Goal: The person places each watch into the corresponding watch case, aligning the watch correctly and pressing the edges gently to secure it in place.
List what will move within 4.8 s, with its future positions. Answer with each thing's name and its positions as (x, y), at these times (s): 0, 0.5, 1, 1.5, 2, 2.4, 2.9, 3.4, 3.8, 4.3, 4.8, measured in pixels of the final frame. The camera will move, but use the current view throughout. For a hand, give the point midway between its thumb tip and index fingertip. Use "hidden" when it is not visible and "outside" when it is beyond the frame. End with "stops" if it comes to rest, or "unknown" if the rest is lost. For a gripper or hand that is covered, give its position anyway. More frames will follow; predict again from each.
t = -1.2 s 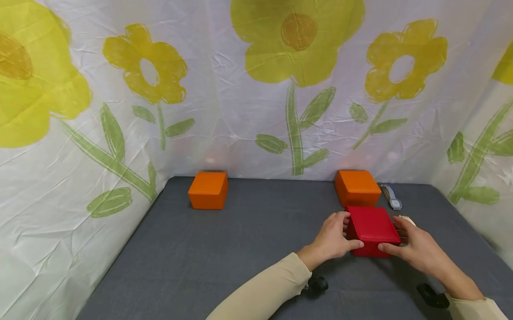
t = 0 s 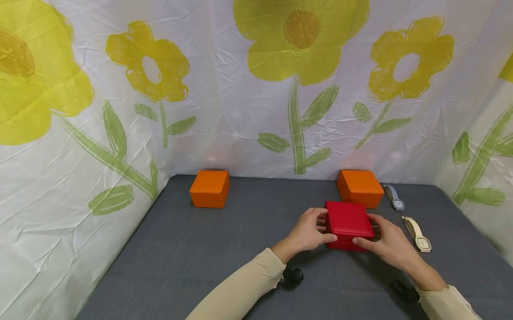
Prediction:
red watch box: (349, 226) (328, 222) (308, 218) (298, 217) (289, 216) stops
left hand: (327, 224) (308, 220) (288, 217) (278, 215) (270, 214) stops
right hand: (352, 226) (333, 221) (313, 219) (301, 217) (292, 216) (295, 220) (294, 216) (294, 214) (292, 218) stops

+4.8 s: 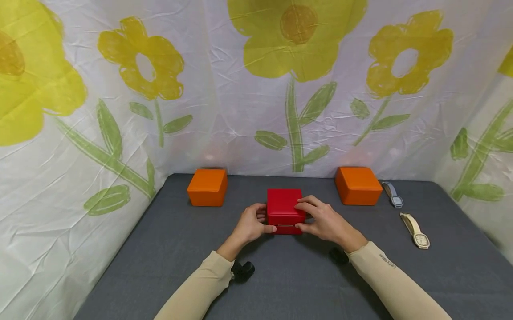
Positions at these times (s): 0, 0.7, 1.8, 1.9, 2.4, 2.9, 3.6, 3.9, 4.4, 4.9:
left hand: (268, 216) (267, 214) (268, 216) (268, 217) (268, 217) (271, 212) (279, 212) stops
right hand: (291, 217) (291, 210) (290, 173) (290, 173) (289, 172) (306, 180) (357, 204) (373, 210) (396, 218) (409, 224)

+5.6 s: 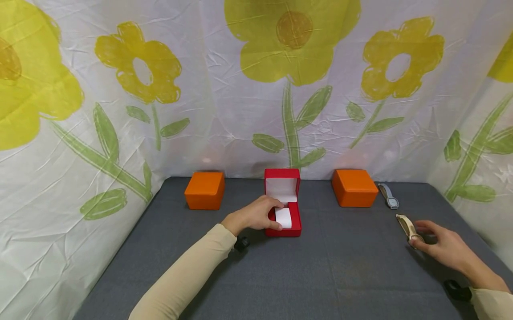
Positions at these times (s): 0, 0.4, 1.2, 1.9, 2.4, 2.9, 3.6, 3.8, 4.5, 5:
white watch cushion: (283, 218) (284, 218) (283, 216) (285, 211) (288, 212) (286, 213) (282, 213) (281, 212) (278, 204) (277, 202)
cream wristwatch: (412, 234) (413, 235) (413, 238) (396, 227) (343, 218) (312, 208) (293, 204) (290, 206) (289, 206) (287, 202)
left hand: (279, 217) (278, 217) (279, 215) (280, 209) (283, 210) (281, 209) (275, 208) (275, 206) (270, 201) (269, 200)
right hand: (404, 232) (401, 235) (404, 239) (387, 226) (337, 218) (306, 210) (288, 202) (287, 203) (283, 207) (280, 205)

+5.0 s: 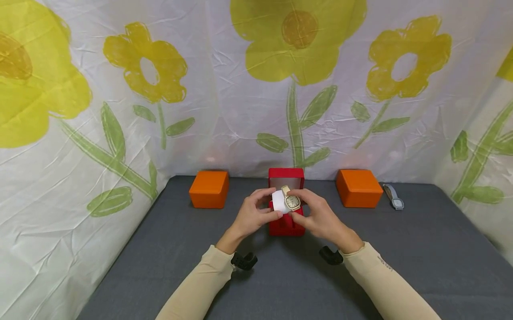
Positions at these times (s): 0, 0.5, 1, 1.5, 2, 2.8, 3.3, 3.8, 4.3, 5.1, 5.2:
cream wristwatch: (292, 201) (291, 199) (291, 200) (289, 199) (289, 212) (285, 213) (285, 210) (283, 207) (284, 208) stops

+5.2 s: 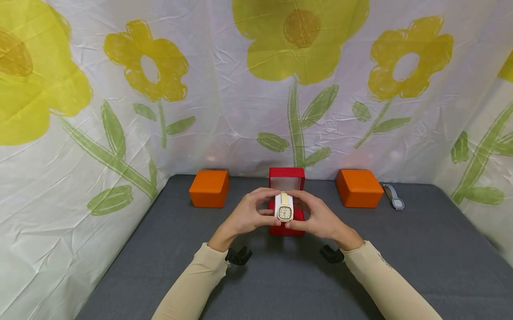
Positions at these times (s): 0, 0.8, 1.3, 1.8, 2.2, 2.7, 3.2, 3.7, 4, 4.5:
white watch cushion: (284, 208) (286, 210) (286, 210) (285, 208) (287, 209) (288, 211) (288, 212) (288, 213) (288, 214) (289, 218)
left hand: (276, 206) (279, 208) (280, 208) (277, 205) (280, 206) (281, 209) (281, 211) (281, 213) (279, 212) (270, 216)
right hand: (280, 208) (282, 205) (283, 203) (284, 205) (284, 206) (285, 210) (286, 211) (285, 213) (292, 200) (295, 172)

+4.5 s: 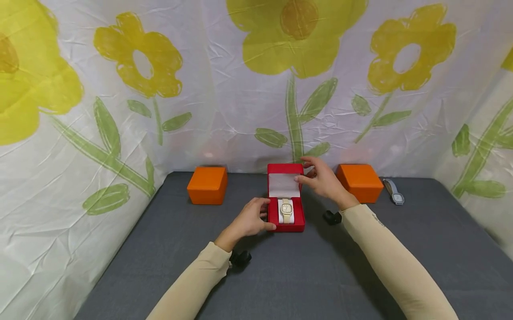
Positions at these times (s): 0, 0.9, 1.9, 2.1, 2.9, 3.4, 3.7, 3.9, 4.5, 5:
red watch box: (286, 201) (286, 204) (286, 210) (287, 210) (286, 210) (287, 210) (281, 204) (277, 198) (269, 187) (268, 186)
left hand: (269, 212) (268, 214) (267, 211) (268, 210) (268, 212) (266, 210) (262, 203) (258, 197) (252, 184) (252, 184)
right hand: (293, 168) (292, 182) (293, 210) (292, 214) (293, 215) (295, 211) (290, 205) (285, 199) (277, 186) (277, 186)

